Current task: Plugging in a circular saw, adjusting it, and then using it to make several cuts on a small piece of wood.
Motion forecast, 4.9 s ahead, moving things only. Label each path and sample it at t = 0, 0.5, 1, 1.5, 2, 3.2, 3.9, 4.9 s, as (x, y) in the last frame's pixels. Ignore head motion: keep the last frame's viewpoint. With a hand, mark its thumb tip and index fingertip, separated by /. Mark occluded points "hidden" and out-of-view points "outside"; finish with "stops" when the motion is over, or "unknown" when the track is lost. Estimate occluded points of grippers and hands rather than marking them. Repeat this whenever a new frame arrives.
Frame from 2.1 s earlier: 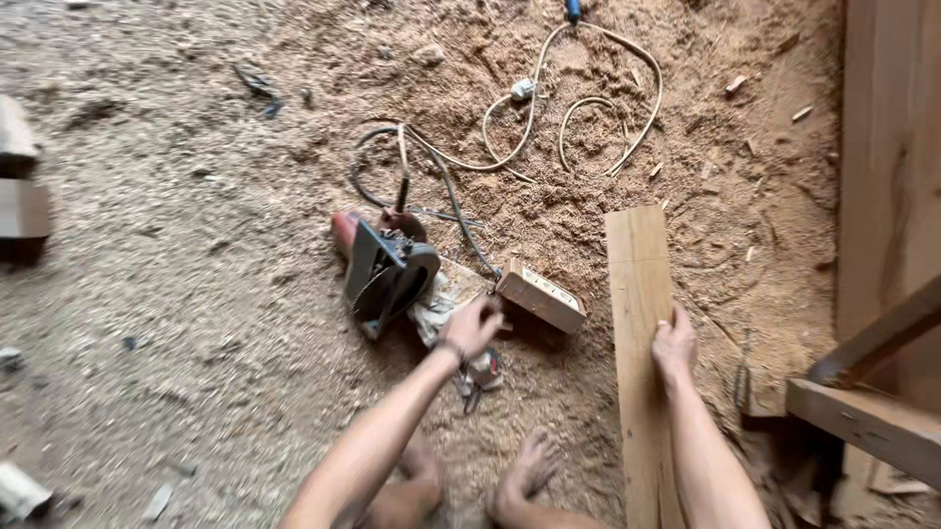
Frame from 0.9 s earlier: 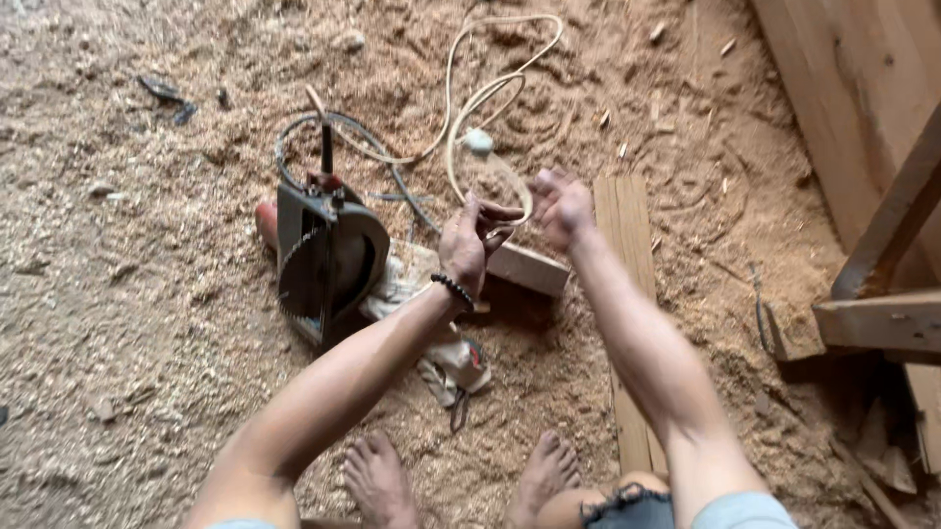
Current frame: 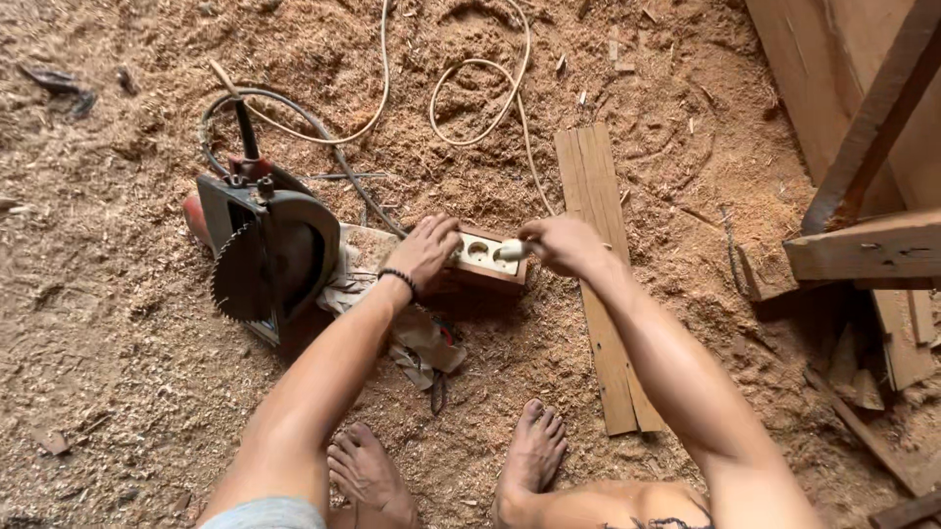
white plug on cream cord: (510, 251) (497, 254) (483, 252) (483, 246) hidden hidden hidden hidden
power strip in wooden box: (485, 259) (468, 244) (459, 237) (443, 231) (436, 237) (423, 245) stops
dirty beige cloth: (409, 326) (409, 326) (409, 326) (356, 295) (369, 351) (358, 327) (241, 484) (241, 484)
wooden saw fence with metal rod: (426, 293) (426, 293) (426, 293) (430, 291) (392, 262) (456, 237) (470, 215) (439, 214)
left hand: (456, 256)/(461, 247) (427, 249)/(453, 219) (433, 240)/(453, 222) (417, 295)/(419, 287) (401, 279)/(397, 242) (391, 331)/(386, 324) (501, 353)/(487, 280) (354, 350)/(343, 350)
right hand: (523, 262)/(517, 247) (502, 270)/(505, 256) (490, 265)/(490, 265) (489, 259)/(487, 255) (447, 256)/(441, 235) (466, 230)/(442, 266) (506, 209)/(435, 259) (448, 203)/(434, 241)

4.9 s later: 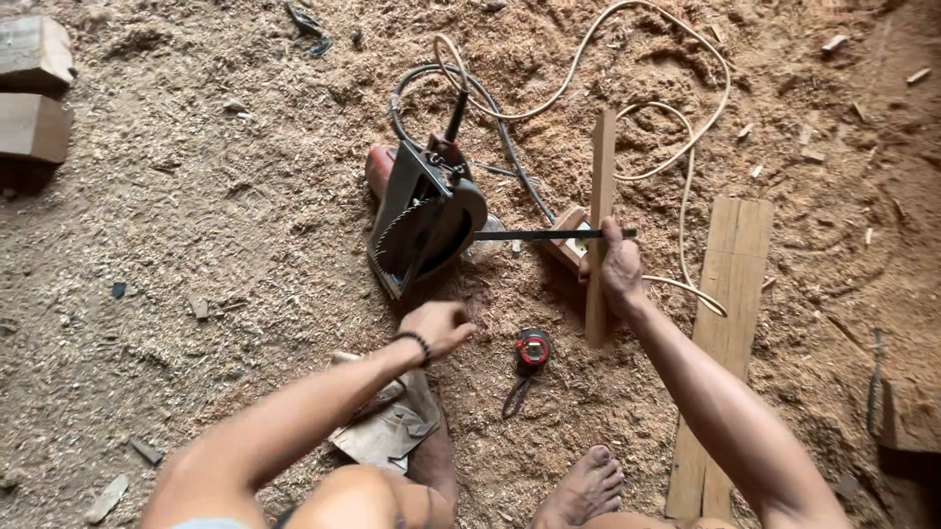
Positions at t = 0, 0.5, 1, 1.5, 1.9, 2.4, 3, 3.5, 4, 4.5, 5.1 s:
circular saw with red motor: (423, 216) (420, 215) (424, 161) (429, 164) (447, 197) (468, 189) (469, 190) (464, 190) (459, 189) (459, 192) (470, 193)
wooden saw fence with metal rod: (600, 232) (554, 250) (597, 236) (618, 237) (664, 263) (664, 273) (662, 275) (656, 273) (664, 272) (662, 270) (635, 279)
left hand: (480, 337)/(468, 334) (386, 271)/(388, 278) (368, 214)/(383, 237) (388, 202)/(364, 211) (449, 241)/(403, 237) (465, 233)/(431, 227) (466, 230)/(434, 227) (461, 228)/(428, 226) (453, 228)/(422, 227) (455, 232)/(421, 233) (467, 236)/(438, 232)
right hand: (612, 223)/(583, 257) (556, 250)/(567, 272) (596, 257)/(598, 257) (616, 271)/(611, 242) (678, 280)/(665, 237) (679, 289)/(661, 253) (675, 289)/(660, 253) (669, 289)/(653, 255) (679, 287)/(663, 252) (679, 282)/(662, 248) (646, 289)/(637, 243)

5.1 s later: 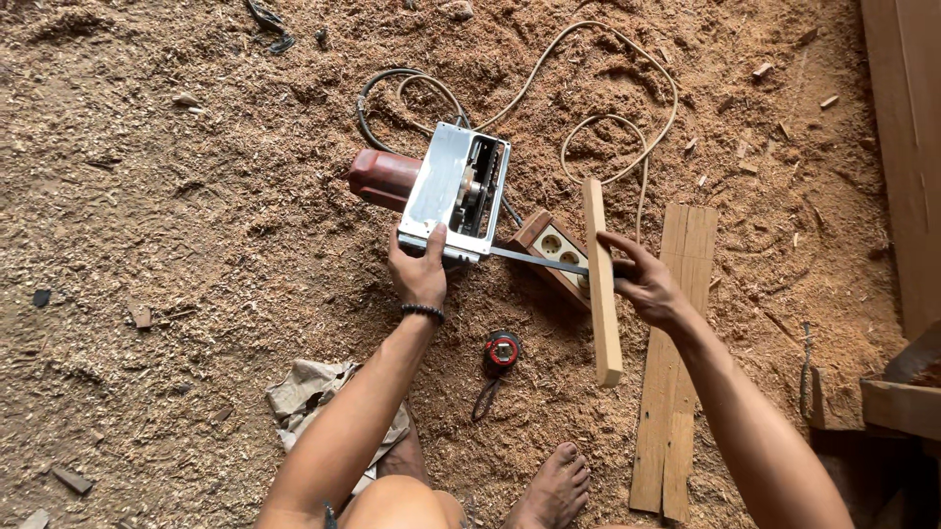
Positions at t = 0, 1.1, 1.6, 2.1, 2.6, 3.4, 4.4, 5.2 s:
circular saw with red motor: (445, 190) (466, 199) (468, 200) (471, 198) (469, 198) (468, 200) (474, 202) (473, 223)
wooden saw fence with metal rod: (601, 278) (566, 296) (559, 296) (556, 292) (546, 292) (541, 288) (570, 268) (561, 290)
left hand: (440, 235)/(410, 231) (463, 249)/(435, 247) (467, 250)/(441, 245) (463, 250)/(434, 242) (458, 252)/(429, 241) (454, 257)/(430, 246) (457, 261)/(472, 263) (448, 284)/(448, 266)
right hand: (611, 287)/(602, 243) (584, 314)/(555, 289) (581, 311)/(551, 285) (571, 302)/(549, 278) (562, 302)/(538, 280) (547, 304)/(533, 272) (569, 252)/(566, 223) (554, 270)/(551, 252)

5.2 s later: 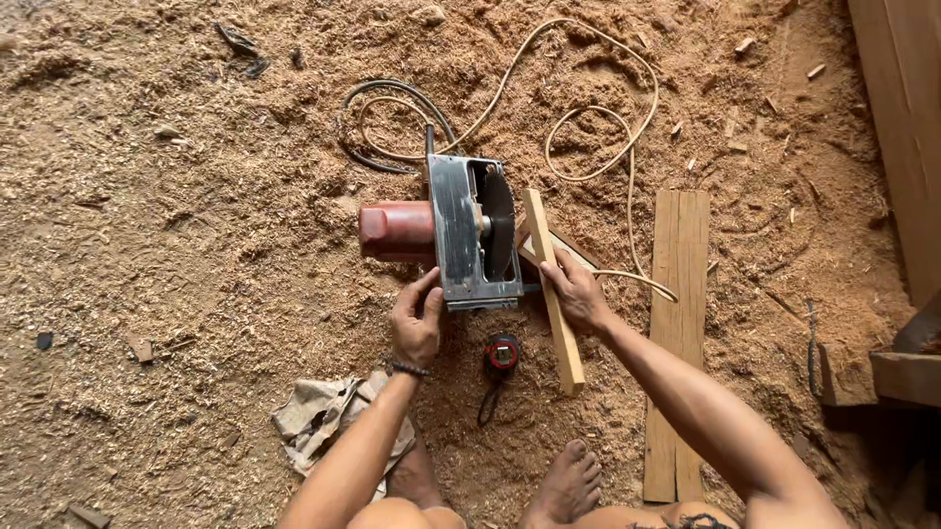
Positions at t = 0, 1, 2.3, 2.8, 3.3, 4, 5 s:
circular saw with red motor: (457, 232) (456, 256) (458, 298) (461, 295) (464, 297) (471, 302) (469, 313)
wooden saw fence with metal rod: (553, 289) (530, 304) (530, 324) (531, 321) (532, 315) (535, 325) (551, 372)
left hand: (437, 295)/(437, 276) (457, 338)/(449, 319) (464, 215)/(450, 224) (480, 212)/(464, 220) (479, 209)/(465, 219) (499, 226)/(491, 227) (508, 231)/(500, 225)
right hand: (544, 271)/(541, 252) (512, 307)/(513, 278) (522, 347)/(520, 324) (535, 324)/(527, 312) (479, 222)/(484, 225) (488, 241)/(491, 227) (465, 272)/(462, 262)

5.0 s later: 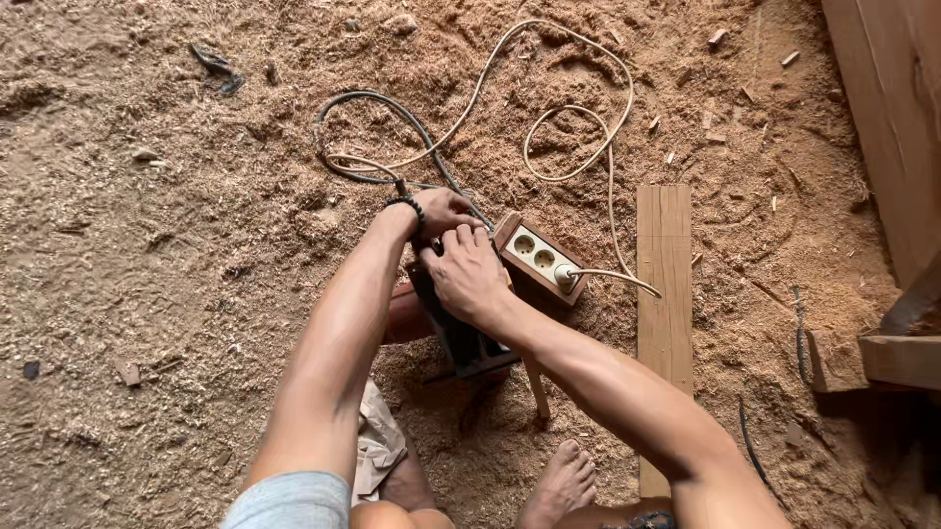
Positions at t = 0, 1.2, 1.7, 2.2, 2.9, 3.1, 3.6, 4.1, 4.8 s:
circular saw with red motor: (448, 320) (453, 315) (454, 317) (453, 314) (459, 315) (459, 314) (463, 285) (449, 264) (440, 223)
power strip in wooden box: (540, 260) (540, 260) (540, 260) (540, 260) (540, 260) (540, 260) (540, 260) (525, 242) (623, 29)
wooden saw fence with metal rod: (532, 375) (529, 354) (531, 361) (526, 352) (531, 348) (531, 345) (540, 314) (556, 234) (556, 234)
left hand: (483, 236)/(477, 230) (477, 219)/(464, 220) (473, 213)/(478, 208) (484, 221)/(485, 213) (469, 219)/(481, 206) (471, 218)/(489, 203) (461, 330)/(447, 321) (437, 295)/(442, 294) (444, 233)/(441, 240)
right hand: (441, 279)/(439, 270) (459, 272)/(429, 274) (468, 276)/(436, 274) (461, 276)/(436, 275) (471, 282)/(445, 270) (470, 281)/(441, 270) (463, 235)/(433, 204) (521, 288)/(534, 221) (535, 223)/(526, 242)

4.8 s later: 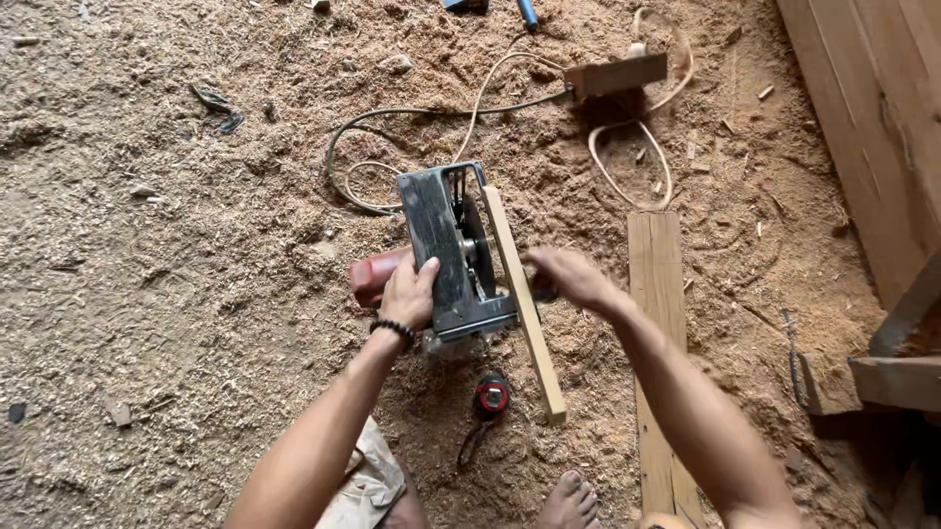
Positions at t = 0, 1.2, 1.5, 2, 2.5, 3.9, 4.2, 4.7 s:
flat wooden plank: (662, 338) (662, 338) (681, 380) (696, 385) (694, 343) (520, 372) (507, 359) (556, 392)
circular saw with red motor: (438, 257) (463, 241) (461, 237) (463, 239) (457, 242) stops
left hand: (442, 268)/(439, 274) (471, 310)/(459, 308) (466, 312)/(455, 312) stops
right hand: (531, 257)/(522, 274) (626, 314)/(640, 298) (624, 406)/(681, 384) (666, 455)/(729, 431) (651, 451)/(720, 438) (531, 480)/(569, 431) (512, 435)/(552, 382) (618, 461)/(611, 429)

